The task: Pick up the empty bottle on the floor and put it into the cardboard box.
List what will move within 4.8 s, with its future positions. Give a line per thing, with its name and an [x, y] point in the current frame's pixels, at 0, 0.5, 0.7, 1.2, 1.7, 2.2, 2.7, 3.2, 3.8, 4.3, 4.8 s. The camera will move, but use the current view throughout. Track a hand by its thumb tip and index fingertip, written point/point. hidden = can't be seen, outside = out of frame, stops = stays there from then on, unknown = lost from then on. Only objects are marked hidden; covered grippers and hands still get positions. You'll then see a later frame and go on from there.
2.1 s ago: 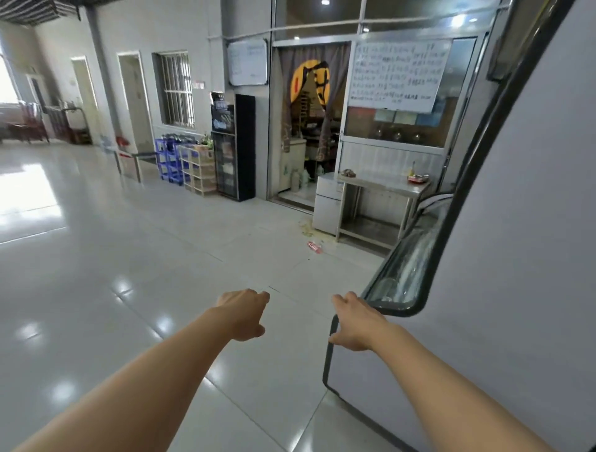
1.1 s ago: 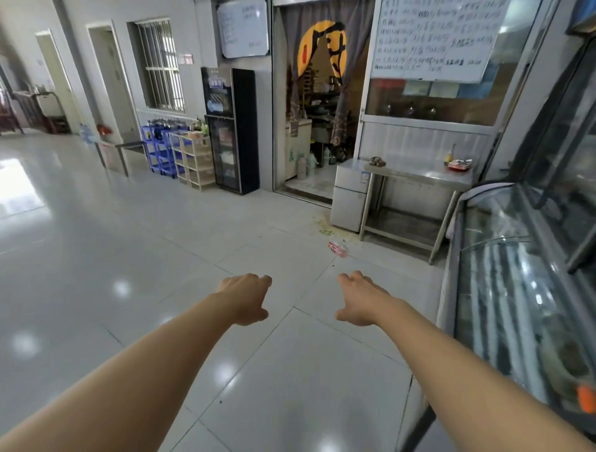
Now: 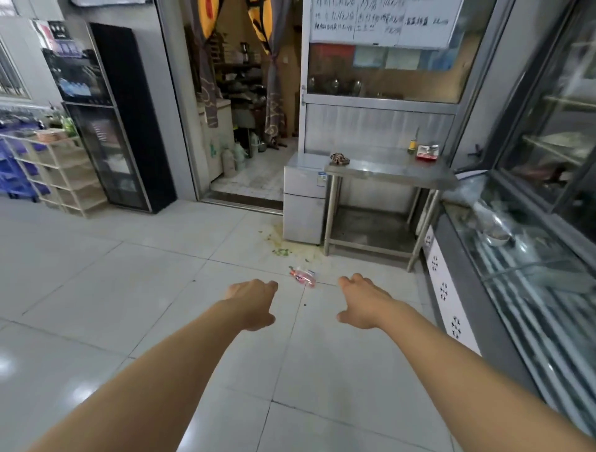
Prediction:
pink plastic bottle: [302, 278] [302, 278] [302, 278] [302, 278] [302, 278] [302, 278] [302, 278] [304, 278] [300, 275] [293, 231] [302, 195]
clear bottle with white cap and blue label: [307, 274] [307, 274] [307, 274] [307, 274] [307, 274] [307, 274] [307, 274] [308, 272] [316, 265] [317, 224] [329, 188]
left hand: [274, 311]/[274, 283] [263, 225]/[262, 213] [268, 208]/[269, 200] [284, 199]/[285, 194] [292, 204]/[291, 201] [295, 222]/[295, 221] [299, 262]/[300, 257] [301, 278]/[302, 270] [298, 274]/[300, 267] [294, 230]/[292, 224] [301, 195]/[299, 189]
right hand: [337, 314]/[340, 282] [305, 222]/[308, 210] [302, 210]/[307, 197] [316, 200]/[319, 195] [317, 203]/[319, 201] [318, 223]/[319, 222] [314, 261]/[316, 259] [308, 274]/[311, 271] [315, 266]/[321, 265] [316, 225]/[321, 224] [327, 189]/[334, 187]

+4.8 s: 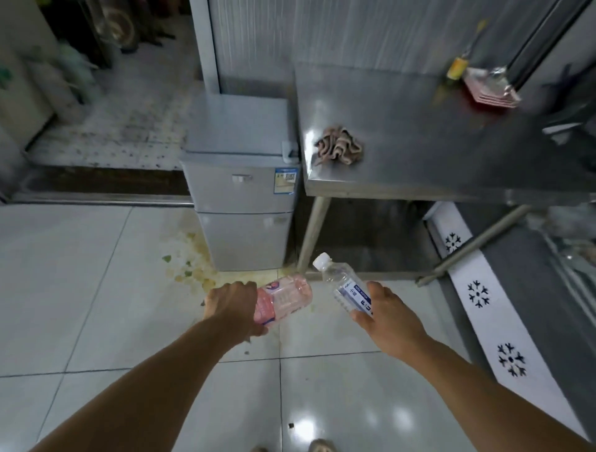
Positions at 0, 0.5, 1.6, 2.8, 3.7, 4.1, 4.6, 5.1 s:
pink plastic bottle: [264, 305] [336, 325] hidden hidden hidden hidden hidden hidden
clear bottle with white cap and blue label: [350, 290] [505, 354] hidden hidden hidden hidden hidden hidden
left hand: [266, 324]/[249, 290] [335, 352]/[316, 301] unknown
right hand: [350, 306]/[364, 282] [508, 375]/[524, 337] unknown

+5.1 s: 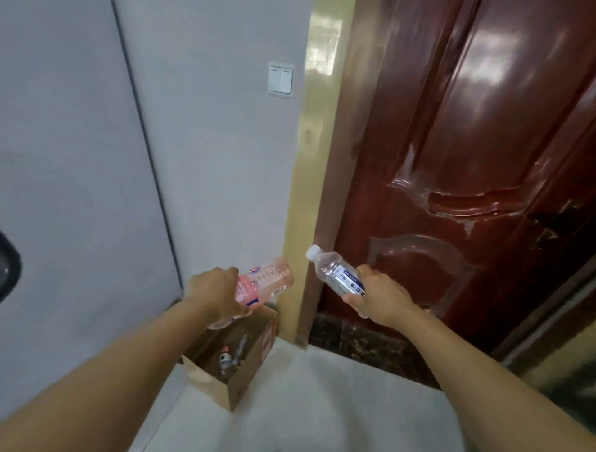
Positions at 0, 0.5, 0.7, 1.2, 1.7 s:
pink plastic bottle: [246, 290] [219, 277] [215, 268] [194, 273] [210, 300]
clear bottle with white cap and blue label: [341, 277] [292, 244] [275, 234] [233, 236] [231, 269]
left hand: [251, 307]/[232, 281] [226, 289]/[203, 272] [225, 277]/[202, 264] [208, 276]/[181, 274] [221, 299]/[199, 305]
right hand: [343, 292]/[357, 277] [296, 254]/[304, 243] [279, 243]/[286, 233] [240, 240]/[242, 231] [236, 271]/[236, 264]

